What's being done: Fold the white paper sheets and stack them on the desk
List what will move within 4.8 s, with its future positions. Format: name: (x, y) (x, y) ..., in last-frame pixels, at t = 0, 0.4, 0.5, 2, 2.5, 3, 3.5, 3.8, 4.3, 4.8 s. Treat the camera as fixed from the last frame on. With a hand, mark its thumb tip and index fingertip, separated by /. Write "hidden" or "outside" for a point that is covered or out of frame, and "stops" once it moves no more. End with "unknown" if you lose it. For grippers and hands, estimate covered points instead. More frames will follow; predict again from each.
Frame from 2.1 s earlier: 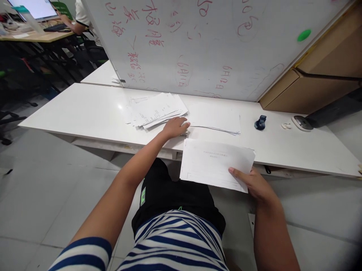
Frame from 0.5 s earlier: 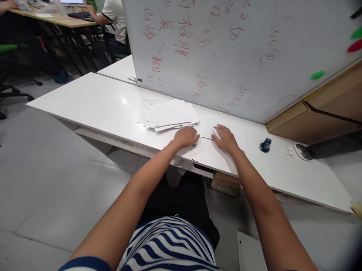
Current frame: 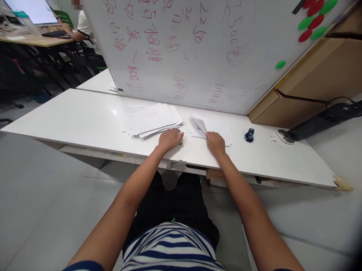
white paper sheets: (210, 130) (209, 131) (209, 131) (198, 166) (198, 171) (201, 175) (196, 149) (192, 148) (191, 146) (194, 149)
left hand: (183, 133)/(181, 133) (181, 131)/(178, 134) (181, 131)/(178, 134) (173, 161)/(181, 165) (180, 169)/(181, 169) (182, 173)/(182, 173) (177, 151)/(175, 145) (178, 151)/(176, 146) (178, 148)/(177, 146) (178, 151)/(179, 150)
right hand: (208, 135)/(205, 135) (206, 136)/(204, 137) (205, 136)/(203, 138) (200, 181)/(196, 179) (218, 174)/(231, 168) (223, 180)/(220, 173) (211, 154)/(213, 147) (201, 151)/(203, 146) (202, 149)/(202, 147) (201, 154)/(202, 151)

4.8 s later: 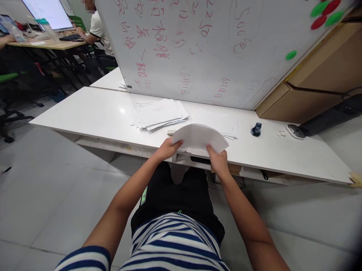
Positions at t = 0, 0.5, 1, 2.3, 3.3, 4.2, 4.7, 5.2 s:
white paper sheets: (199, 139) (222, 145) hidden (195, 150) (196, 150) (226, 138) (168, 103) (163, 112)
left hand: (184, 141)/(184, 141) (184, 134)/(186, 127) (183, 130)/(185, 129) (184, 132)/(186, 129) (155, 132)/(156, 135) (157, 133)/(157, 136) stops
right hand: (206, 144)/(207, 143) (227, 157)/(231, 156) unknown

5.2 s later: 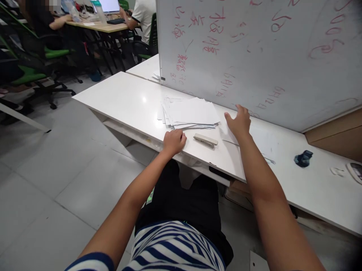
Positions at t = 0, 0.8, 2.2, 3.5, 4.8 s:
white paper sheets: (253, 141) (253, 141) (252, 140) (223, 157) (218, 180)
left hand: (183, 135)/(181, 139) (182, 132)/(180, 137) (183, 133)/(181, 137) (194, 148)/(209, 156) (194, 165)/(191, 165)
right hand: (225, 114)/(235, 105) (241, 141)/(248, 135) (241, 141)/(251, 136) (222, 176)/(216, 164) (234, 195)/(232, 190)

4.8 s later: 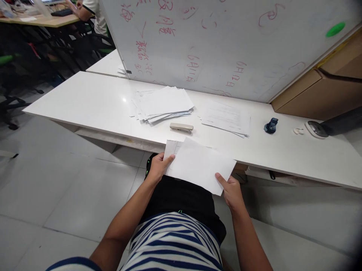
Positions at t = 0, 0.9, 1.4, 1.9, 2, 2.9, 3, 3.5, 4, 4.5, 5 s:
white paper sheets: (199, 165) (203, 166) (201, 161) (192, 133) (196, 134) (199, 136) (194, 137) (226, 146) (210, 144) (200, 142) (200, 142)
left hand: (174, 156)/(173, 156) (180, 158)/(181, 156) (181, 160)/(181, 156) (182, 133)/(178, 127) (179, 133)/(177, 126) (184, 133)/(183, 131) (184, 133)/(182, 133) (180, 115)/(183, 116) (196, 115)/(191, 101) (196, 117)/(192, 107) (197, 122)/(197, 114)
right hand: (216, 175)/(215, 171) (217, 174)/(217, 166) (216, 172)/(217, 163) (212, 140)/(213, 131) (210, 141)/(210, 134) (211, 145)/(207, 141) (209, 146)/(205, 140) (241, 155)/(242, 153) (223, 151)/(223, 147) (212, 147)/(211, 143) (211, 147)/(211, 144)

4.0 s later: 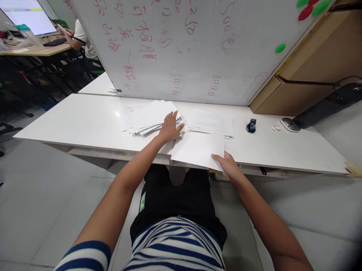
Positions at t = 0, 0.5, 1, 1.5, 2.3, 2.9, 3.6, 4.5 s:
white paper sheets: (199, 149) (190, 149) (190, 148) (202, 154) (216, 147) (206, 153) (151, 108) (157, 114)
beige stapler: (175, 133) (175, 133) (176, 135) (171, 153) (171, 141) (169, 142) (169, 140) (179, 129)
left hand: (183, 124)/(178, 112) (184, 126)/(180, 117) (185, 131)/(185, 123) (174, 145)/(173, 137) (178, 145)/(177, 137) (175, 143)/(177, 138) (178, 144)/(175, 140) (183, 131)/(181, 122)
right hand: (211, 155)/(211, 150) (201, 152)/(200, 149) (200, 152)/(200, 149) (214, 157)/(214, 153) (227, 155)/(228, 150) (219, 158)/(220, 153) (164, 110)/(166, 109) (202, 133)/(203, 127)

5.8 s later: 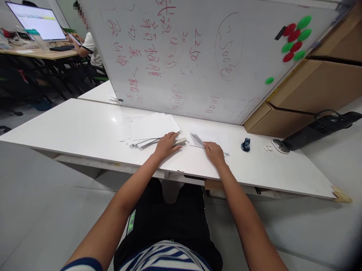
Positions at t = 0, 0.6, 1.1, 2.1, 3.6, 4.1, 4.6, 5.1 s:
white paper sheets: (209, 143) (210, 142) (209, 145) (211, 142) (207, 144) (207, 144) (219, 131) (194, 162)
left hand: (181, 146)/(179, 135) (184, 147)/(185, 143) (193, 138)/(197, 140) (194, 142)/(196, 141) (203, 145)/(201, 145) (202, 146)/(200, 146) (206, 140)/(196, 134) (187, 163)/(188, 163)
right hand: (205, 145)/(202, 144) (207, 144)/(204, 144) (204, 146)/(203, 147) (202, 149)/(202, 146) (205, 147)/(200, 149) (204, 147)/(204, 153) (226, 142)/(225, 140) (192, 187)/(186, 182)

